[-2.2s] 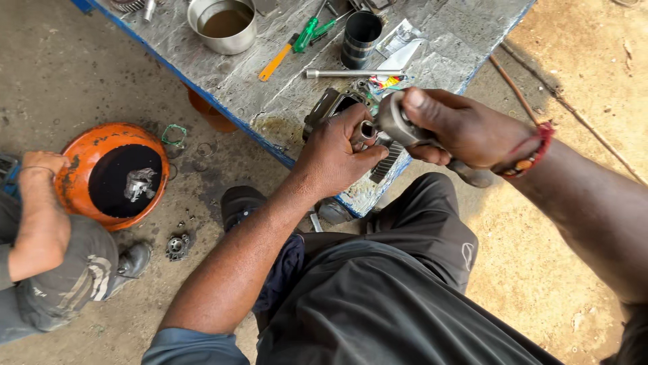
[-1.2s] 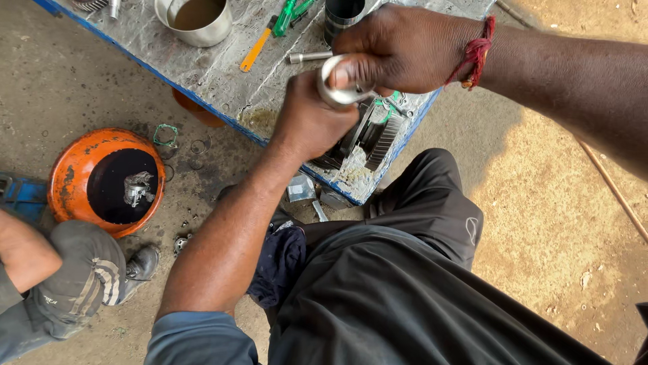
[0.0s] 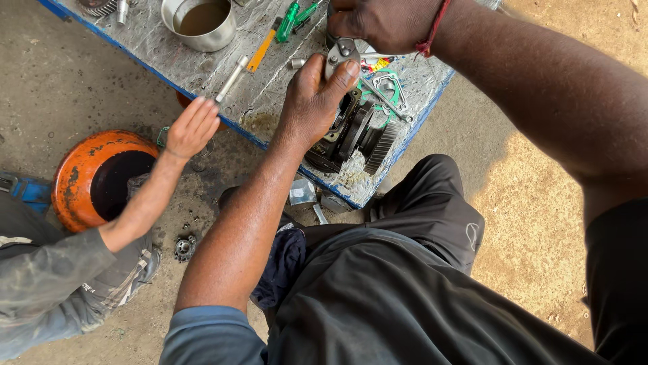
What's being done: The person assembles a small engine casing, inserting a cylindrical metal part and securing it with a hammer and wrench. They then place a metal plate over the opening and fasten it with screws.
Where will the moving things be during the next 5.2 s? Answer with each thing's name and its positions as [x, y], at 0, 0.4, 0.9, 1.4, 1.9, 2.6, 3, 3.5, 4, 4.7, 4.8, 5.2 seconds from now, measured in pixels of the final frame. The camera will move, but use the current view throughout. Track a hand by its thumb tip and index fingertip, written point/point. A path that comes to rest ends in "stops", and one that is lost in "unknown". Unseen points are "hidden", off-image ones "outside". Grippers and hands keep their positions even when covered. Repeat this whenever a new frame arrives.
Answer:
ratchet wrench with black grip: [346, 53] [353, 54] [378, 62] [411, 72] [429, 81] [416, 88] [402, 70] [366, 53] [380, 67] [380, 120] [385, 89] [390, 70]
short steel socket: hidden [339, 97] [319, 103] [335, 108] [343, 110] [334, 101] [321, 100] [319, 117] [317, 110] [300, 102] [311, 111] [326, 110]
small engine casing with gear: [346, 132] [346, 132] [325, 122] [312, 127] [320, 124] [318, 118] [323, 124] [326, 126] [324, 124] [322, 123] [325, 123] [328, 122]
left hand: [349, 64]/[347, 72] [360, 164]/[317, 71] [362, 148]/[305, 84] [391, 205]/[396, 166] [389, 171]/[387, 164] [386, 168]/[390, 149] [387, 164]/[379, 157] [377, 182]/[381, 169] [389, 167]/[383, 166] [389, 160]/[381, 160] [391, 161]/[383, 162] [396, 161]/[384, 163]
right hand: [355, 34]/[345, 23] [369, 88]/[353, 29] [353, 105]/[374, 54] [444, 93]/[447, 69] [479, 94]/[484, 89] [449, 123]/[468, 102] [433, 106]/[447, 75] [392, 51]/[396, 30] [414, 88]/[435, 68] [420, 160]/[430, 146] [422, 115]/[429, 100] [417, 67]/[428, 57]

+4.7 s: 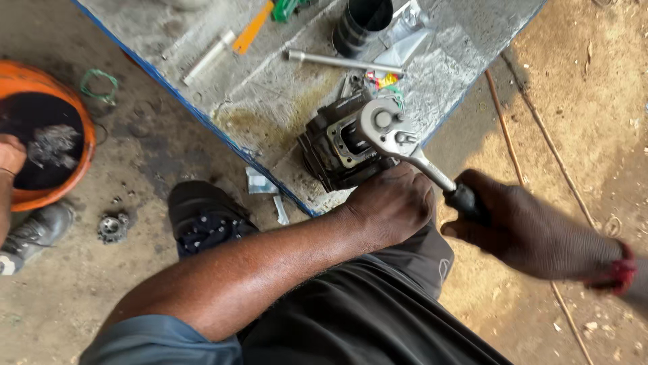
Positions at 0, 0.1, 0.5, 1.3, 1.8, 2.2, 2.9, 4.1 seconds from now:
ratchet wrench with black grip: [436, 175] [445, 138] [458, 116] [483, 131] outside [443, 20] [433, 30] [433, 30]
short steel socket: [354, 136] [356, 141] [373, 139] [399, 144] outside outside outside outside
small engine casing with gear: [346, 145] [351, 145] [354, 144] [369, 142] [350, 135] [350, 132] [368, 134] [368, 134]
left hand: [413, 204]/[405, 201] [417, 206]/[407, 205] [422, 207]/[406, 205] [424, 205]/[409, 199] [413, 193]/[407, 191] [419, 189]/[413, 189] [354, 136]/[364, 130] [362, 123]/[352, 122]
right hand: [453, 216]/[461, 200] [460, 165]/[468, 149] [464, 110]/[480, 105] [463, 117]/[487, 124] [466, 59]/[482, 58] [432, 49]/[447, 47] [423, 133]/[421, 126] [430, 148]/[426, 141]

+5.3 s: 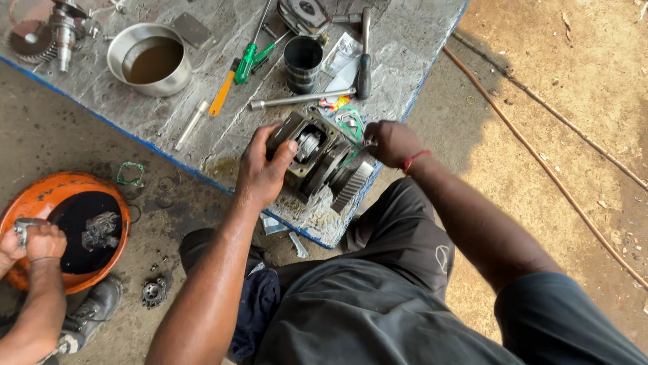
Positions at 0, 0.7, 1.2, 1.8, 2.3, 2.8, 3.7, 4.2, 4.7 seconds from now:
small engine casing with gear: [312, 157] [302, 163] [296, 160] [290, 154] stops
long steel extension bar: [303, 98] [296, 99] [373, 99] [354, 97] [338, 101] [325, 98] [327, 186] [312, 182] [300, 175]
thin metal spanner: [356, 151] [339, 132] hidden hidden hidden hidden hidden hidden hidden
left hand: [290, 145]/[279, 128] [275, 157]/[261, 139] [271, 165]/[251, 135] [316, 187]/[228, 149] [316, 186]/[233, 150] [317, 186]/[232, 150] [305, 202]/[240, 140] stops
right hand: [365, 144]/[366, 135] [331, 94]/[334, 91] [381, 116]/[390, 108] [352, 108]/[363, 99] [339, 109]/[344, 101] [330, 105]/[334, 99] [357, 226]/[324, 189] [336, 213]/[301, 181] [321, 203]/[289, 166]

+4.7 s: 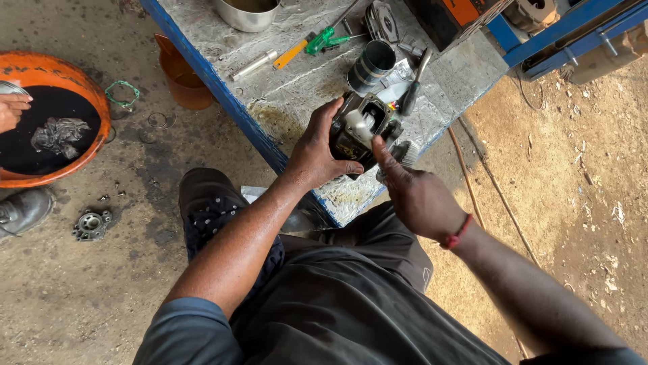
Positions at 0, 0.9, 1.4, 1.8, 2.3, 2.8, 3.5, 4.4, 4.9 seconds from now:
long steel extension bar: [377, 148] [394, 117] [531, 84] [462, 63] [451, 49] [449, 44] [443, 17] [447, 22] [406, 31]
right hand: [398, 174]/[397, 129] [390, 160]/[398, 112] [600, 77]/[520, 92] [521, 38]/[448, 67] [493, 40]/[440, 58] [479, 32]/[437, 51] [461, 16]/[421, 37] outside/[473, 12] [434, 30]/[391, 49]

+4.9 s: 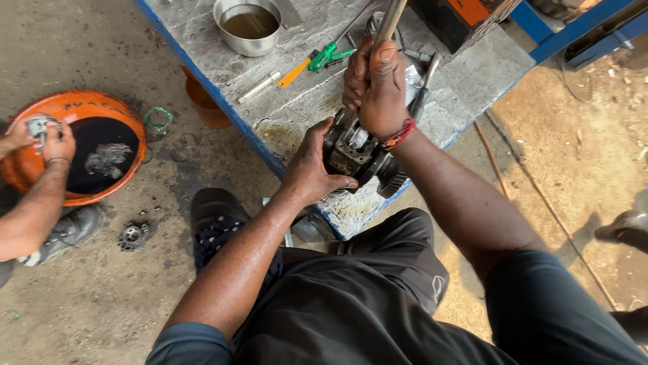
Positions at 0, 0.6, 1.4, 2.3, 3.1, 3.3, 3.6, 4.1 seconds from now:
small engine casing with gear: [356, 150] [349, 156] [366, 142] [366, 143] [362, 143] [362, 146] [362, 144] [370, 145]
long steel extension bar: [377, 49] [368, 63] [479, 86] [414, 182] [426, 164] [427, 159] [414, 167] [445, 155]
left hand: [356, 184]/[328, 115] [357, 183]/[329, 117] [354, 167]/[347, 119] [348, 151]/[354, 130] [341, 149]/[348, 130] [339, 149]/[346, 131] [330, 137]/[343, 129] [357, 141]/[361, 139]
right hand: [400, 47]/[367, 66] [389, 85]/[355, 102] [492, 98]/[441, 117] [441, 222]/[443, 182] [434, 206]/[428, 164] [437, 210]/[430, 164] [435, 211]/[427, 169] [452, 209]/[456, 163]

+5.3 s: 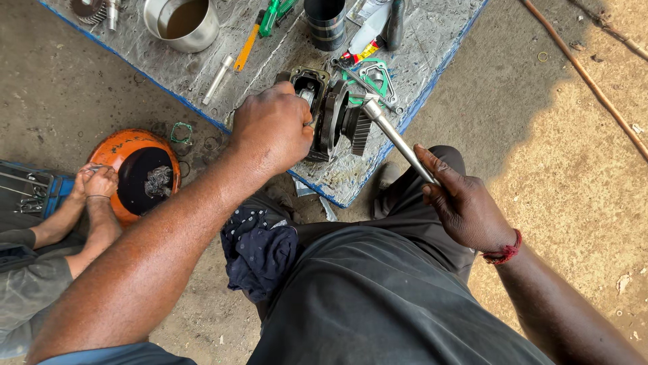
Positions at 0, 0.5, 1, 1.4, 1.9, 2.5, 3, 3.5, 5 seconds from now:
left hand: [305, 130]/[302, 124] [298, 121]/[298, 127] [302, 128]/[300, 129] [302, 128]/[300, 129] [322, 140]/[305, 126] [294, 149]/[301, 140] [304, 134]/[305, 131] [291, 118]/[298, 116] [322, 127]/[304, 121]

